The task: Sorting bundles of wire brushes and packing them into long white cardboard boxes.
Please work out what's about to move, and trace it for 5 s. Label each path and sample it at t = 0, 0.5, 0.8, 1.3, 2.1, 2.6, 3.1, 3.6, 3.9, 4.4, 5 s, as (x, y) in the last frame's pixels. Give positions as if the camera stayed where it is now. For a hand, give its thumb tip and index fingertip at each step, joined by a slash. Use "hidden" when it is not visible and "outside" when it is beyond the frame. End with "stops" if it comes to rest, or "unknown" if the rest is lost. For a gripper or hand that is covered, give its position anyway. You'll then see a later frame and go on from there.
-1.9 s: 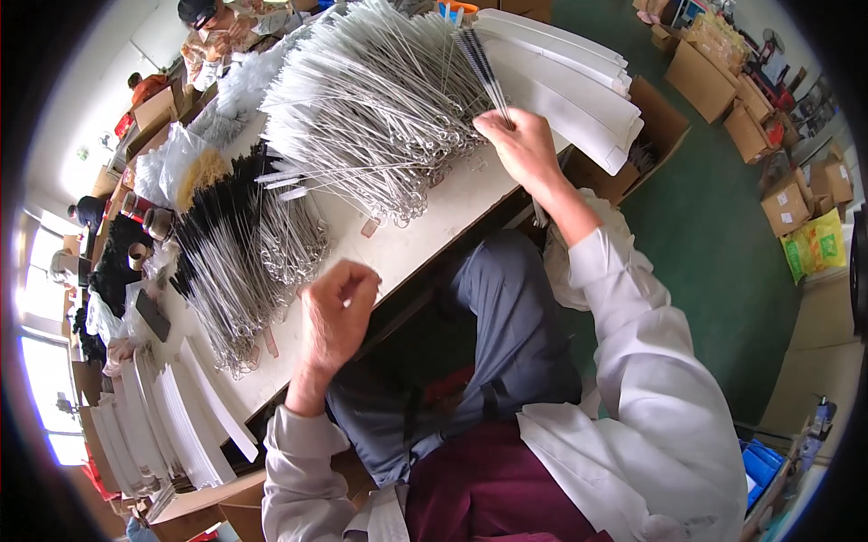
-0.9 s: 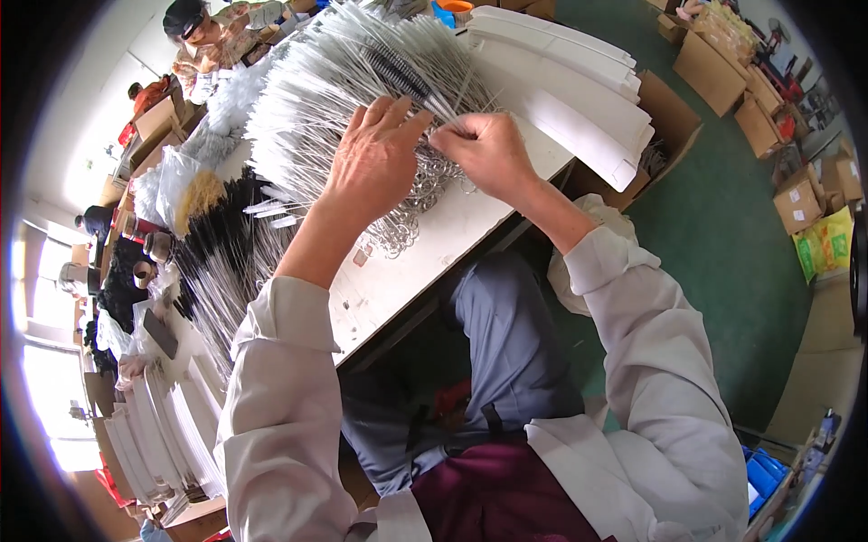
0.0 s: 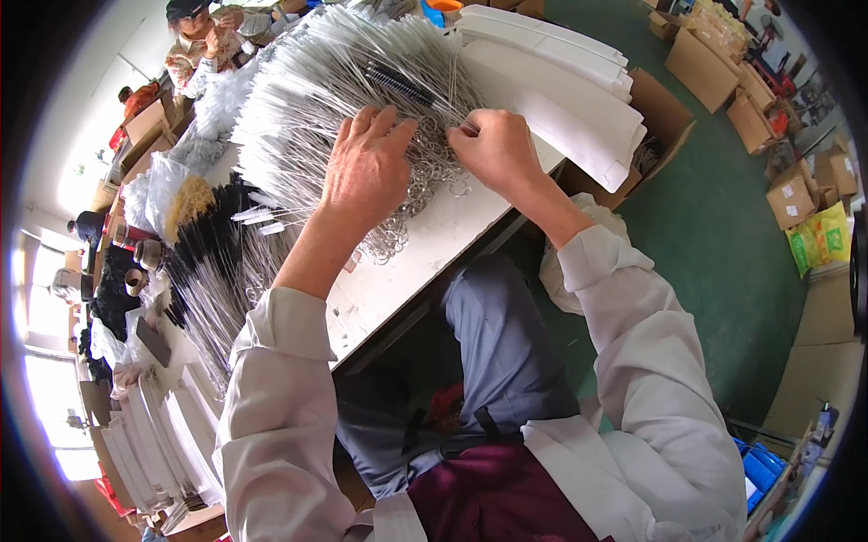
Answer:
bunch of black-bristled wire brushes: (454, 118) (454, 147) (436, 229) (482, 193) (449, 321) (370, 395) (325, 345) (325, 387) (343, 394) (358, 379) (349, 394)
bunch of white-bristled wire brushes: hidden (416, 105) (398, 122) (436, 211) (370, 321) (297, 413) (287, 439) (322, 424) (338, 405) (361, 383) (351, 398)
long white cardboard box: (201, 392) (201, 392) (201, 392) (201, 392) (201, 392) (201, 392) (201, 392) (201, 392) (201, 392) (201, 392) (202, 461)
left hand: (392, 156)/(409, 120) (440, 131)/(440, 144) (431, 181)/(437, 210) (416, 290)/(420, 277) (287, 356)/(301, 354) (224, 418)/(235, 438) (257, 420)/(269, 431) (247, 386)/(259, 394) (249, 375)/(260, 379) (257, 415)/(242, 409) (230, 429)/(235, 436)
right hand: (452, 131)/(471, 135) (446, 146)/(452, 144) (423, 219)/(430, 211) (456, 174)/(431, 199) (425, 283)/(399, 296) (340, 378)/(336, 407) (311, 367)/(323, 370) (316, 397)/(325, 416) (335, 398)/(346, 421) (351, 376)/(355, 395) (339, 398)/(354, 405)

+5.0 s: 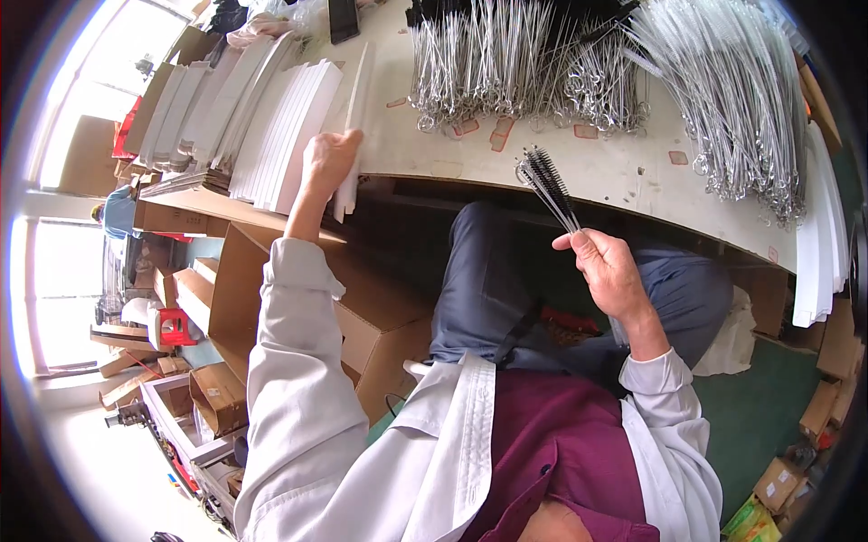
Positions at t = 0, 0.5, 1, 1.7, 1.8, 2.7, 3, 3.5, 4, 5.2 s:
bunch of black-bristled wire brushes: (578, 237) (520, 272) (524, 260) (542, 243) (561, 246) (580, 263) (581, 254) (578, 265) (580, 267) hidden
bunch of white-bristled wire brushes: (575, 241) (515, 275) (520, 263) (546, 250) (560, 249) (579, 266) (576, 259) (573, 270) (573, 272) hidden
long white cardboard box: (353, 129) (381, 126) (391, 144) (429, 170) (458, 176) (496, 279) (505, 282) (517, 295) (515, 297) (541, 288)
left hand: (359, 143)/(350, 154) (398, 128)/(408, 111) (431, 153)/(452, 146) (451, 162)/(476, 167) (487, 178)/(514, 185) (515, 290)/(526, 248) (522, 296)/(524, 251) (535, 310)/(535, 266) (535, 310)/(534, 268) (540, 311)/(537, 260)
right hand: (576, 232)/(558, 248) (528, 279)/(523, 312) (535, 271)/(531, 304) (553, 284)/(562, 275) (537, 257)/(547, 246) (596, 255)/(588, 255) (604, 252)/(597, 255) (586, 266)/(588, 268) (587, 263)/(593, 258) (581, 287)/(569, 280)

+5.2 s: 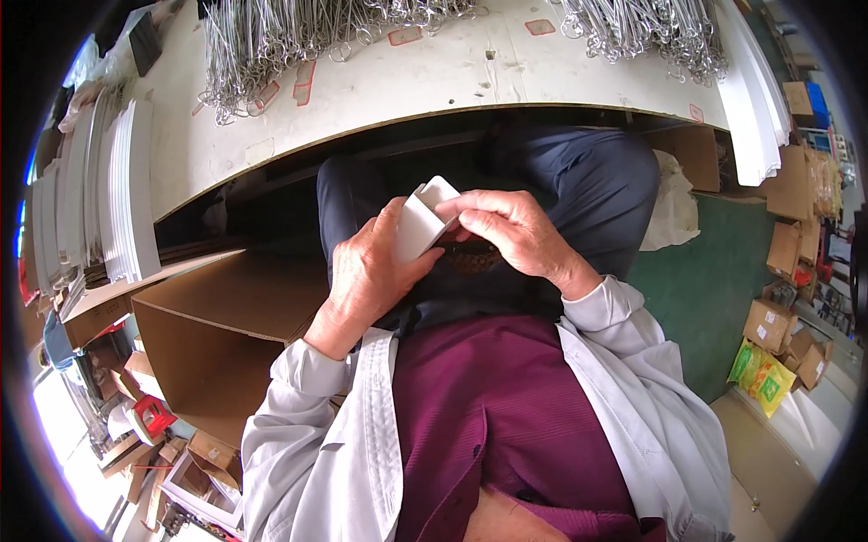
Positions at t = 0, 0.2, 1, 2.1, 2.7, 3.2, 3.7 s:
long white cardboard box: (412, 233) (421, 232) (425, 237) (420, 239) (395, 239) (307, 279) (123, 181)
left hand: (429, 253)/(402, 200) (440, 255)/(414, 191) (447, 253)/(431, 202) (445, 246)/(417, 206) (435, 244)/(411, 207) (347, 280)/(339, 258) (139, 182)/(129, 182)
right hand: (460, 214)/(445, 209) (465, 205)/(451, 195) (447, 212)/(453, 223) (440, 228)/(433, 210) (426, 240)/(419, 205) (433, 166)/(428, 141) (453, 80)/(450, 76)

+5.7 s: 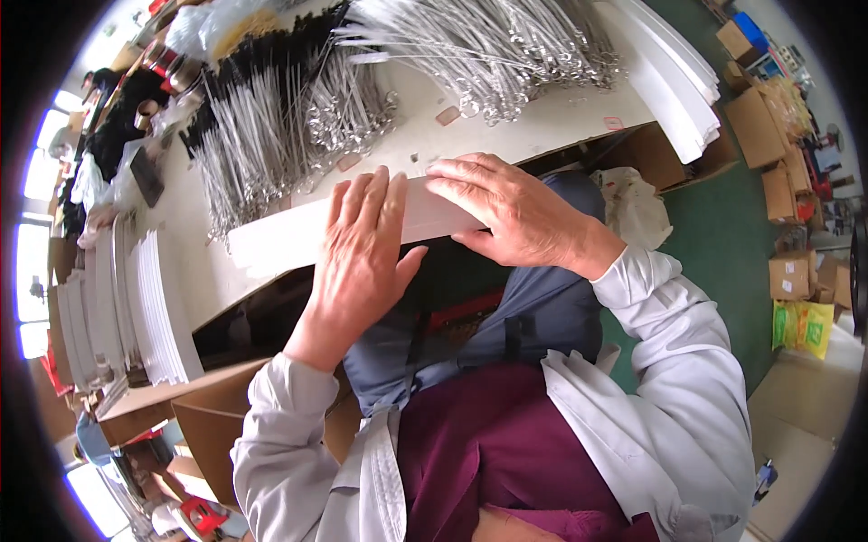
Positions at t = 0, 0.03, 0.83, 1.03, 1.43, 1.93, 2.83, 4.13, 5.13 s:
long white cardboard box: (387, 217) (389, 221) (347, 244) (346, 253) (342, 270) (352, 272) (375, 260) (359, 211) (380, 288)
left hand: (412, 247)/(399, 178) (411, 247)/(398, 180) (385, 245)/(372, 196) (388, 251)/(375, 202) (391, 263)/(378, 212) (398, 264)/(386, 220) (387, 280)/(369, 230) (321, 267)/(286, 232) (400, 307)/(368, 274)
right hand: (459, 231)/(432, 183) (455, 233)/(428, 187) (438, 223)/(450, 181) (432, 224)/(446, 192) (421, 228)/(427, 230) (435, 222)/(435, 228) (415, 266)/(391, 218) (429, 208)/(421, 145) (415, 267)/(413, 229)

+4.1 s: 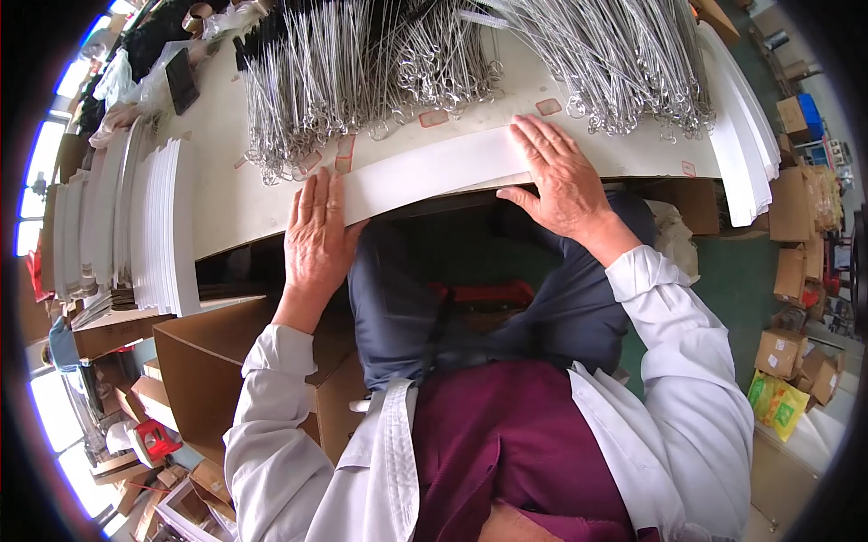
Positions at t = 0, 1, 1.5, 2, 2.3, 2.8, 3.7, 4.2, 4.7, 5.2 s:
long white cardboard box: (427, 172) (441, 265) (451, 275) (460, 288) (455, 294) (464, 293) (466, 302) (464, 305) (453, 298) (423, 298)
left hand: (365, 219)/(338, 171) (445, 285)/(421, 241) (475, 295)/(454, 238) (472, 296)/(458, 265) (474, 299)/(445, 259) (478, 300)/(455, 274) (480, 309)/(457, 278) (482, 315)/(460, 281) (468, 303)/(448, 272) (433, 319)/(408, 278)
right hand: (502, 191)/(514, 125) (482, 250)/(491, 210) (466, 272)/(466, 279) (471, 274)/(468, 254) (468, 280)/(464, 274) (471, 273)/(472, 276) (466, 277)/(476, 286) (466, 281)/(475, 289) (457, 302)/(455, 269) (461, 253)/(457, 230)

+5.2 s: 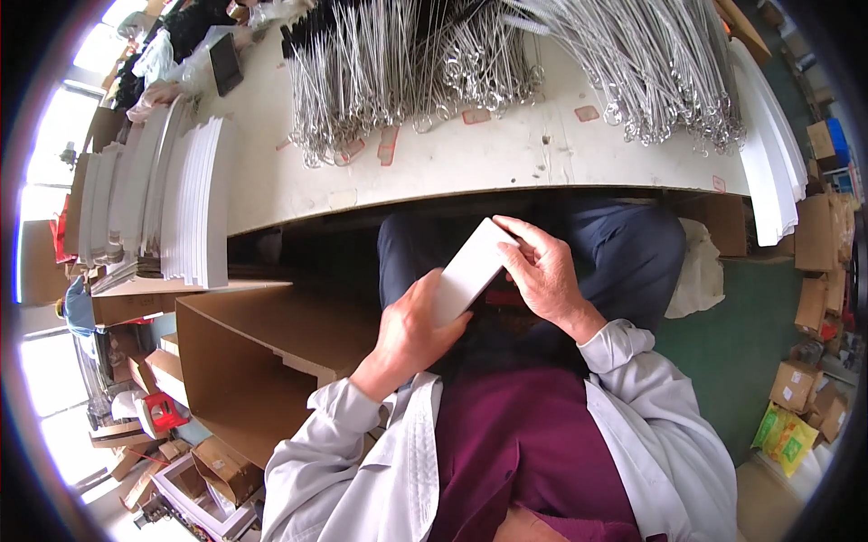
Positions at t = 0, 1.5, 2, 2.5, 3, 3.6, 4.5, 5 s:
long white cardboard box: (454, 289) (248, 196) stops
bunch of black-bristled wire brushes: hidden (426, 60) (427, 40) (403, 41) (565, 32) (573, 94) stops
left hand: (461, 312)/(440, 269) (425, 123)/(418, 126) (426, 111)/(420, 114) (378, 151)/(386, 156) (469, 180)/(470, 189) (466, 88)/(458, 88) (466, 109)/(461, 106) (466, 116)/(464, 120)
right hand: (495, 247)/(492, 225) (442, 120)/(448, 123) (442, 54)/(408, 87) (403, 41)/(376, 50) (559, 31)/(528, 34) (572, 109)/(556, 116) stops

